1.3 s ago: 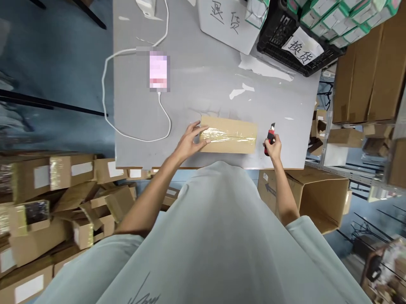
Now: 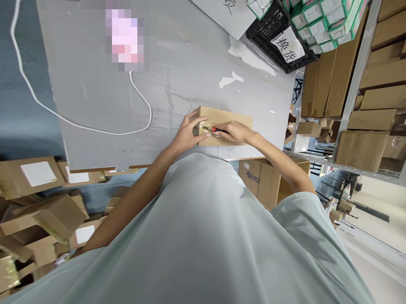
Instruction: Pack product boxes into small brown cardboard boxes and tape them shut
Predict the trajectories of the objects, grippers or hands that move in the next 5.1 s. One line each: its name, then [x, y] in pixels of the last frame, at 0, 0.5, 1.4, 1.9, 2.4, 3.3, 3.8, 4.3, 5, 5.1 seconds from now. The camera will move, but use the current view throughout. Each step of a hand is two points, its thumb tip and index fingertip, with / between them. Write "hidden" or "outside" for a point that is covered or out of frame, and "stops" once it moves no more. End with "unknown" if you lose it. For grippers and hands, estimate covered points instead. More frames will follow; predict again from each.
small brown cardboard box: [225, 125] [224, 124] [220, 127] [213, 124] [236, 130] [241, 130] [240, 129] [242, 130] [246, 128] [243, 127]
red and black utility knife: [218, 130] [215, 127] [264, 132] [244, 138] [260, 133] [235, 137] [228, 134] [228, 144] [266, 139] [264, 134]
left hand: [212, 136]/[207, 120] [211, 135]/[206, 119] [215, 132]/[196, 117] [195, 129]/[175, 113] [220, 131]/[215, 119] [227, 120]/[225, 113] [227, 120]/[225, 114] [224, 122]/[223, 117] [259, 141]/[258, 127] [259, 142]/[259, 127]
right hand: [210, 134]/[213, 133] [211, 130]/[213, 133] [259, 134]/[260, 136] [239, 132]/[237, 135] [255, 133]/[256, 128] [236, 141]/[233, 129] [226, 144]/[229, 130] [225, 155]/[228, 142] [266, 144]/[266, 133] [265, 139]/[262, 128]

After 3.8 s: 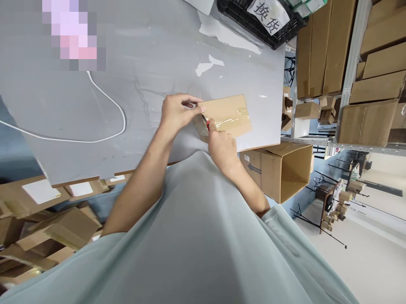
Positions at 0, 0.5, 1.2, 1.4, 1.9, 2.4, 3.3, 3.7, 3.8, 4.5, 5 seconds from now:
small brown cardboard box: [223, 117] [225, 119] [228, 115] [226, 115] [222, 115] [224, 115] [217, 119] [215, 119] [215, 120] [216, 118] [217, 121]
red and black utility knife: [209, 125] [210, 137] [255, 126] [252, 120] [245, 115] [251, 129] [249, 125] [228, 116] [212, 119] [197, 119] [256, 123]
left hand: [205, 109]/[202, 103] [203, 112]/[201, 107] [246, 128]/[243, 113] [247, 131]/[245, 113] [242, 136]/[243, 112] [243, 137]/[245, 115] [196, 129]/[188, 116] [195, 128]/[187, 112] [195, 128]/[188, 113] stops
right hand: [207, 137]/[209, 120] [208, 149]/[211, 134] [255, 132]/[254, 119] [254, 125]/[250, 114] [245, 123]/[245, 109] [253, 139]/[250, 129] [245, 123]/[244, 130] [229, 119]/[225, 111] [216, 122]/[210, 115] [206, 119]/[197, 117] [259, 122]/[249, 123]

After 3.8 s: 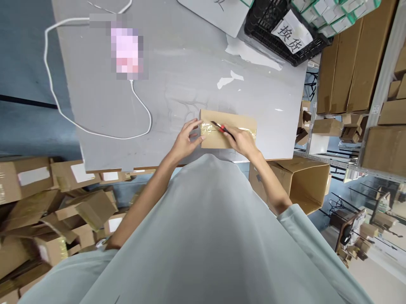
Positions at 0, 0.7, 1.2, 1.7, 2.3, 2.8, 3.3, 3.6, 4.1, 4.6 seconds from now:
red and black utility knife: [225, 130] [210, 128] [268, 137] [270, 138] [267, 134] [259, 134] [222, 141] [213, 134] [218, 157] [264, 141]
left hand: [207, 136]/[204, 122] [207, 135]/[203, 119] [210, 134]/[203, 120] [205, 132]/[196, 119] [208, 135]/[199, 123] [218, 118]/[215, 111] [217, 119]/[215, 113] [216, 120]/[216, 114] [215, 117]/[214, 112] [249, 133]/[250, 122]
right hand: [228, 133]/[224, 125] [218, 130]/[211, 127] [271, 136]/[261, 135] [266, 140]/[265, 142] [259, 135]/[260, 139] [256, 139]/[256, 132] [223, 145]/[221, 138] [218, 149]/[219, 141] [222, 167]/[216, 161] [264, 145]/[263, 136]

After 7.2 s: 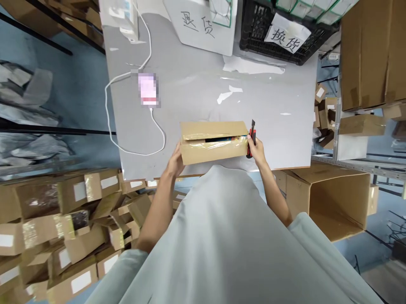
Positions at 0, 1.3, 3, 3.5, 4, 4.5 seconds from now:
small brown cardboard box: [214, 142] [219, 143] [223, 136] [224, 137] [223, 138] [220, 139]
red and black utility knife: [252, 139] hidden [269, 150] stops
colorful cartoon booklet: hidden hidden [235, 139] [233, 141] [232, 143] [222, 145]
right hand: [246, 134]/[243, 139] [238, 143]/[235, 128] [251, 141]/[247, 128] [249, 141]/[245, 128] [251, 141]/[246, 128] [247, 136]/[242, 135]

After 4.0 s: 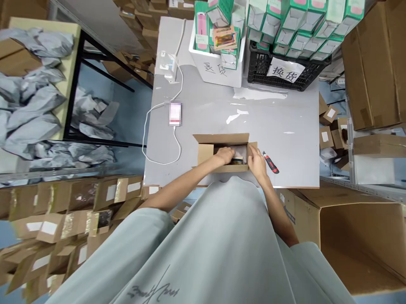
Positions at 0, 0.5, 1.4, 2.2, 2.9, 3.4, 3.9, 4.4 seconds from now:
small brown cardboard box: [225, 153] [218, 153] [210, 156] [216, 153] stops
colorful cartoon booklet: [235, 158] [219, 158] [198, 147] [187, 147] [192, 139] [195, 138] [189, 142] [216, 149]
left hand: [231, 159]/[233, 158] [206, 158]/[215, 160] [184, 153]/[193, 150] [175, 157]/[189, 153] [179, 118]/[175, 109] [177, 115]/[181, 114] [178, 154]/[191, 153] [211, 163]/[215, 164]
right hand: [251, 156]/[248, 144] [241, 151]/[240, 150] [205, 158]/[218, 143] [184, 157]/[200, 155] [187, 144]/[201, 148] [189, 143]/[204, 148] [187, 151]/[202, 151] [214, 164]/[223, 153]

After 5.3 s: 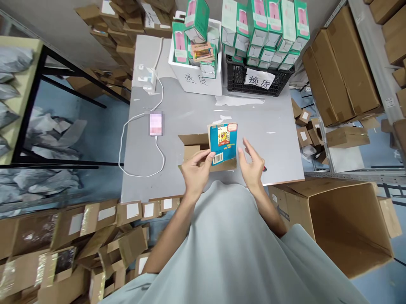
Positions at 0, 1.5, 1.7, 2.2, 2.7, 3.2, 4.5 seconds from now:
colorful cartoon booklet: [223, 144] [223, 148] [215, 149] [179, 143] [161, 147] [157, 147] [182, 125]
left hand: [215, 151]/[215, 151] [212, 160]/[206, 151] [201, 160]/[200, 156] [183, 166]/[187, 163] [148, 151]/[152, 148] [140, 157]/[136, 151] [168, 131]/[177, 128]
right hand: [233, 149]/[236, 142] [230, 152]/[224, 151] [222, 152]/[219, 152] [172, 155]/[184, 154] [155, 154]/[167, 150] [170, 153]/[172, 139] [186, 129]/[195, 124]

